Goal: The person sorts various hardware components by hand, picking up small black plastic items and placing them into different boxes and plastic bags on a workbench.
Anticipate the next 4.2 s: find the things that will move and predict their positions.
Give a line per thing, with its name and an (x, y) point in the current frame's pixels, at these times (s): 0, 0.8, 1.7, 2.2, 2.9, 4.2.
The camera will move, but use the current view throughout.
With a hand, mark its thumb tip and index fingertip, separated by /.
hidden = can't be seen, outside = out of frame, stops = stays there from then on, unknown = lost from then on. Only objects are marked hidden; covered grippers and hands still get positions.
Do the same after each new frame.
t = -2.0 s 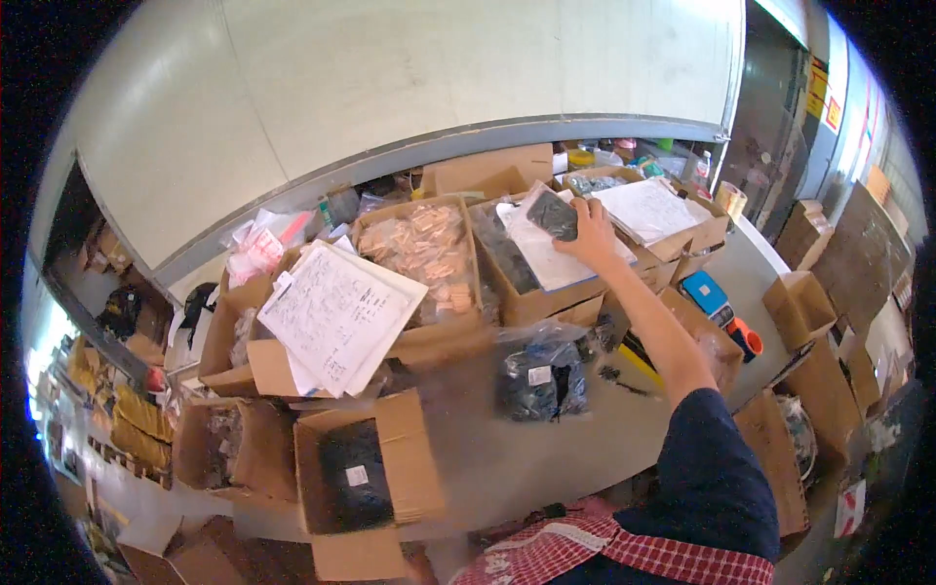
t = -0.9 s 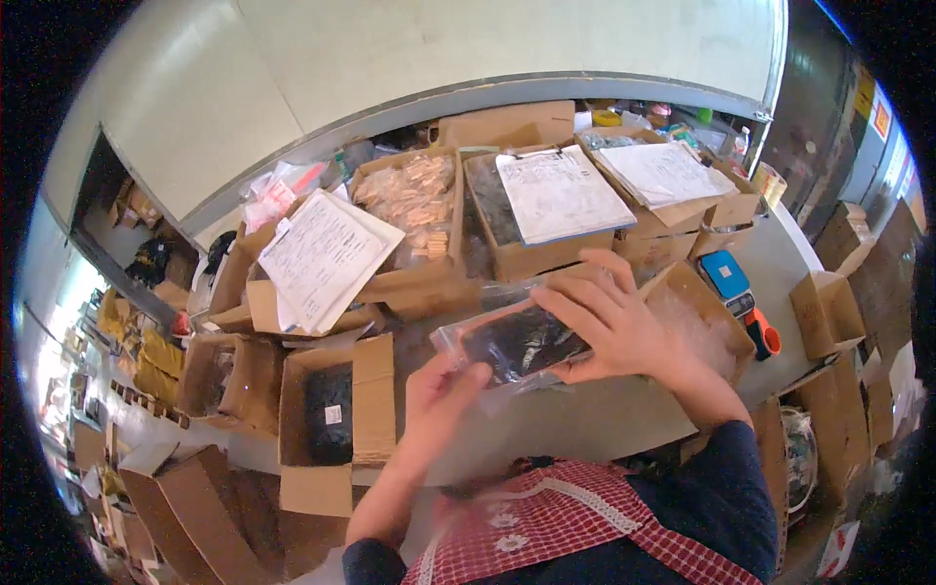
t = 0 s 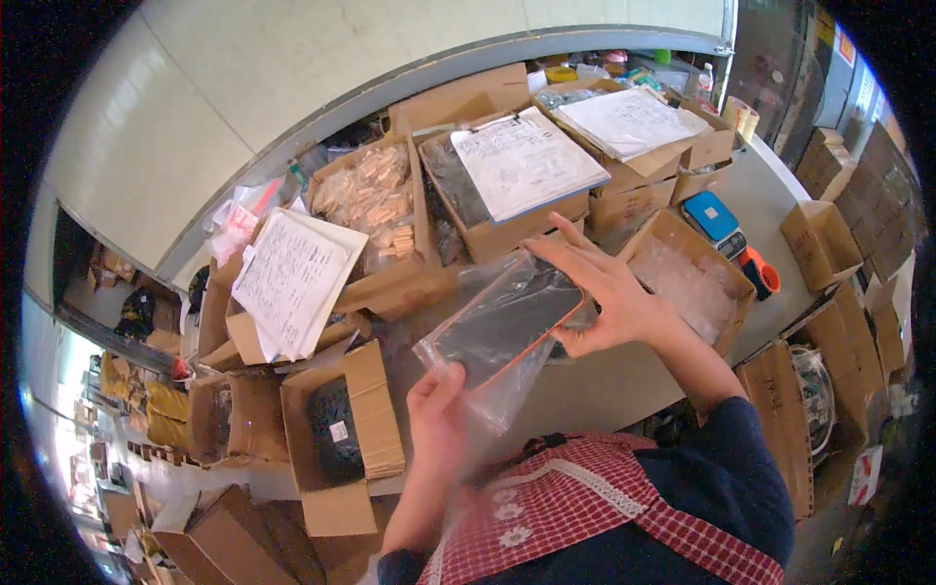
smartphone in clear plastic bag: (503, 323) (497, 302) (538, 154) stops
black pen: (623, 328) (623, 328) (623, 328) (623, 328) (607, 324) (428, 342)
left hand: (454, 371)/(456, 364) (474, 371)/(473, 364) (509, 409)/(493, 387) (518, 427)/(498, 410) (535, 418)/(525, 399) (471, 363)/(466, 345)
right hand: (561, 327)/(537, 245) (525, 377)/(506, 330) (574, 153)/(575, 134) (628, 340)/(628, 318) (606, 333)/(609, 324) (696, 306)/(703, 299)

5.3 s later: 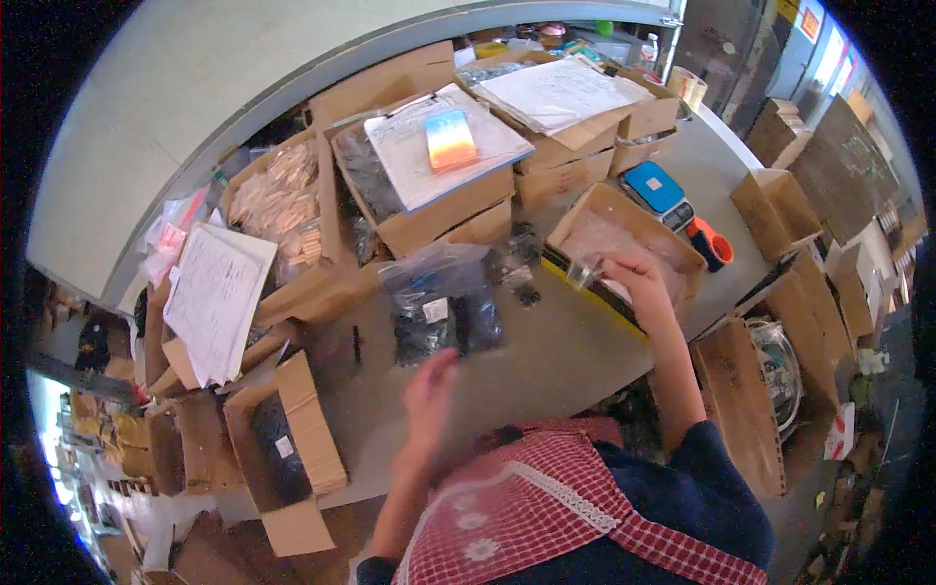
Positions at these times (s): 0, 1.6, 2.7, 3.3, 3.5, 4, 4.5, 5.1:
small clear zip bag for black parts: (584, 272) (490, 365) (498, 366) (485, 386) (477, 393) (474, 400) (453, 384) (446, 408)
left hand: (456, 373)/(448, 351) (477, 364)/(460, 350) (497, 384)/(488, 376) (505, 407)/(480, 370) (496, 406)/(475, 373) (486, 412)/(478, 381) (431, 410)/(410, 387) (452, 405)/(444, 404)
right hand: (608, 268)/(597, 261) (506, 367)/(513, 362) (504, 373)/(512, 372) (497, 383)/(495, 371) (492, 386)/(487, 379) (499, 416)/(487, 402) (488, 421)/(470, 397) (508, 328)/(501, 319)

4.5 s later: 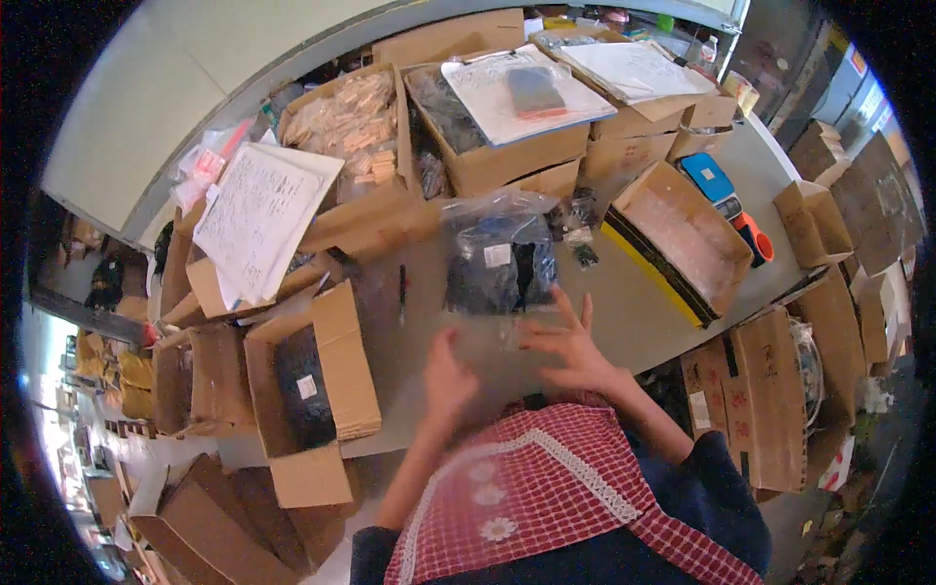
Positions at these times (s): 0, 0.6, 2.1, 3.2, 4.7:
small clear zip bag for black parts: (505, 333) (491, 360) (493, 353) (518, 351) (514, 354)
left hand: (477, 359)/(458, 332) (498, 357)/(489, 356) (509, 352)/(494, 337) (534, 356)/(527, 336) (527, 357)/(520, 343)
right hand: (538, 375)/(522, 348) (567, 283)/(560, 274) (508, 312)/(502, 286) (558, 330)/(550, 321) (528, 340)/(531, 329)

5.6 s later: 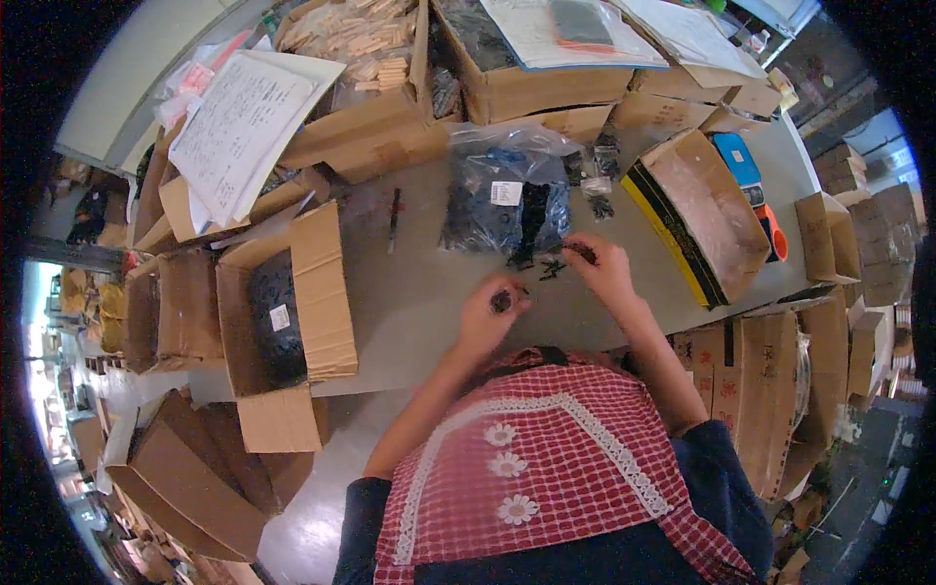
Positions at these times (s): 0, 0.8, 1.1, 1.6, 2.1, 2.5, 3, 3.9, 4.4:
pinch of small black plastic parts: (584, 253) (570, 296) (567, 290) (562, 281) (556, 271) (548, 282) (536, 298) (551, 263) (540, 303)
right hand: (562, 260)/(565, 249) (569, 297)/(576, 289) (535, 292)/(535, 280) (560, 281)/(570, 274) (542, 278)/(549, 264) (533, 278)/(536, 270) (525, 302)/(528, 286) (556, 266)/(554, 258) (539, 305)/(528, 284)

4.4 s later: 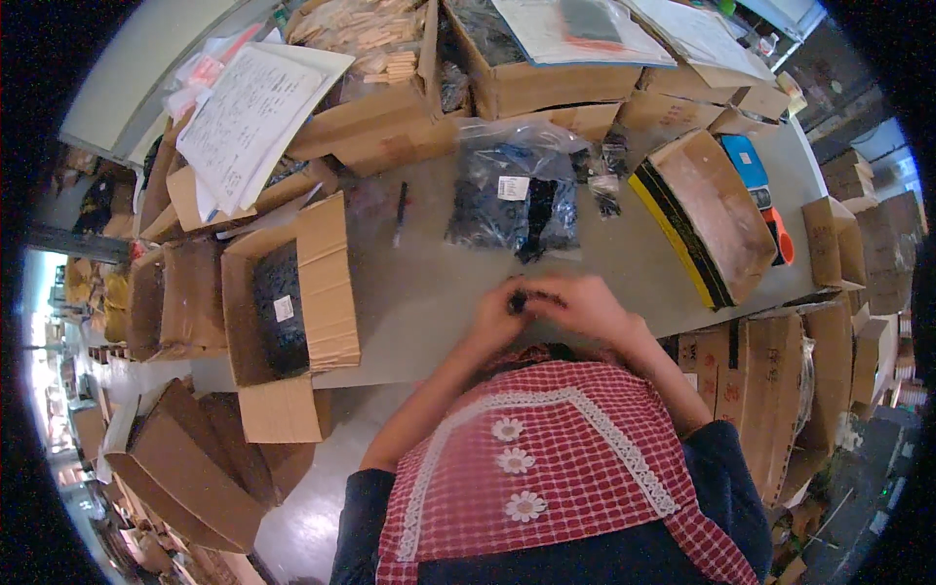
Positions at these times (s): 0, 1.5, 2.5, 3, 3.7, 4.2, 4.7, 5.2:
small clear zip bag for black parts: (516, 301) (481, 291) (486, 303) (489, 299) (508, 307) (513, 312) (509, 293) (481, 294)
left hand: (539, 307)/(528, 301) (511, 287)/(499, 289) (497, 300)/(489, 288) (518, 299)/(503, 298) (529, 310)/(524, 292) (532, 322)/(536, 294) (518, 308)/(514, 275) (496, 301)/(495, 273)
right hand: (545, 300)/(534, 279) (533, 290)/(532, 279) (503, 303)/(498, 292) (541, 255)/(553, 250) (525, 309)/(520, 300) (539, 321)/(524, 316) (530, 303)/(524, 290) (547, 306)/(553, 299)

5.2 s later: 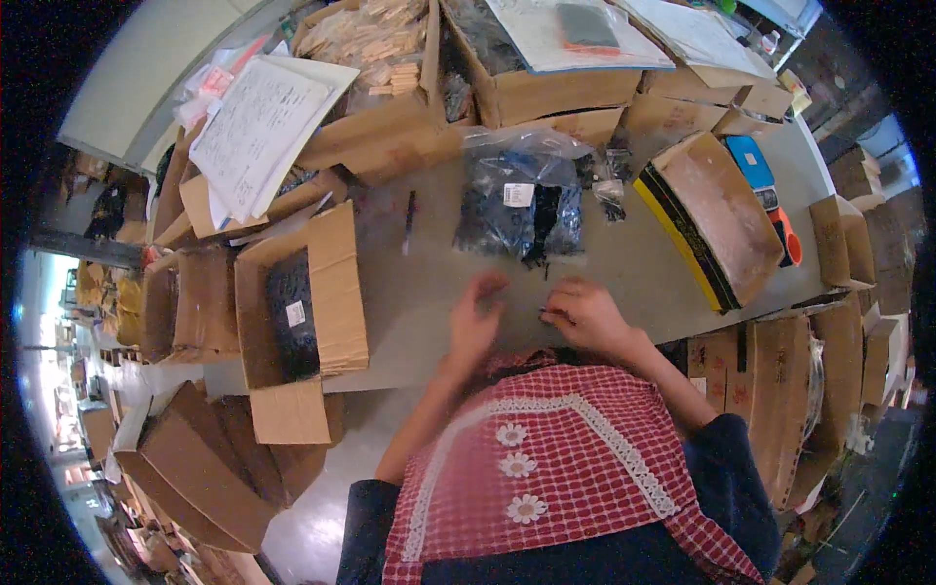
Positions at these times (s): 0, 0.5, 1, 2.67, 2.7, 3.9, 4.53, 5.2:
small clear zip bag for black parts: (487, 300) (523, 309) (528, 308) hidden hidden hidden hidden hidden
small empty clear zip bag: hidden hidden hidden hidden hidden (562, 289) (561, 312) (554, 319)
left hand: (502, 306)/(500, 279) (527, 305)/(525, 298) (526, 304)/(525, 294) (505, 292)/(507, 282) (504, 291)/(507, 282) (557, 287)/(557, 276) (571, 301)/(552, 304) (553, 303)/(550, 305)
right hand: (551, 310)/(557, 303) (548, 306)/(549, 296) (542, 308)/(543, 294) (748, 253)/(760, 239) (750, 252)/(760, 240) (573, 300)/(573, 288) (563, 314)/(562, 308) (560, 307)/(559, 317)

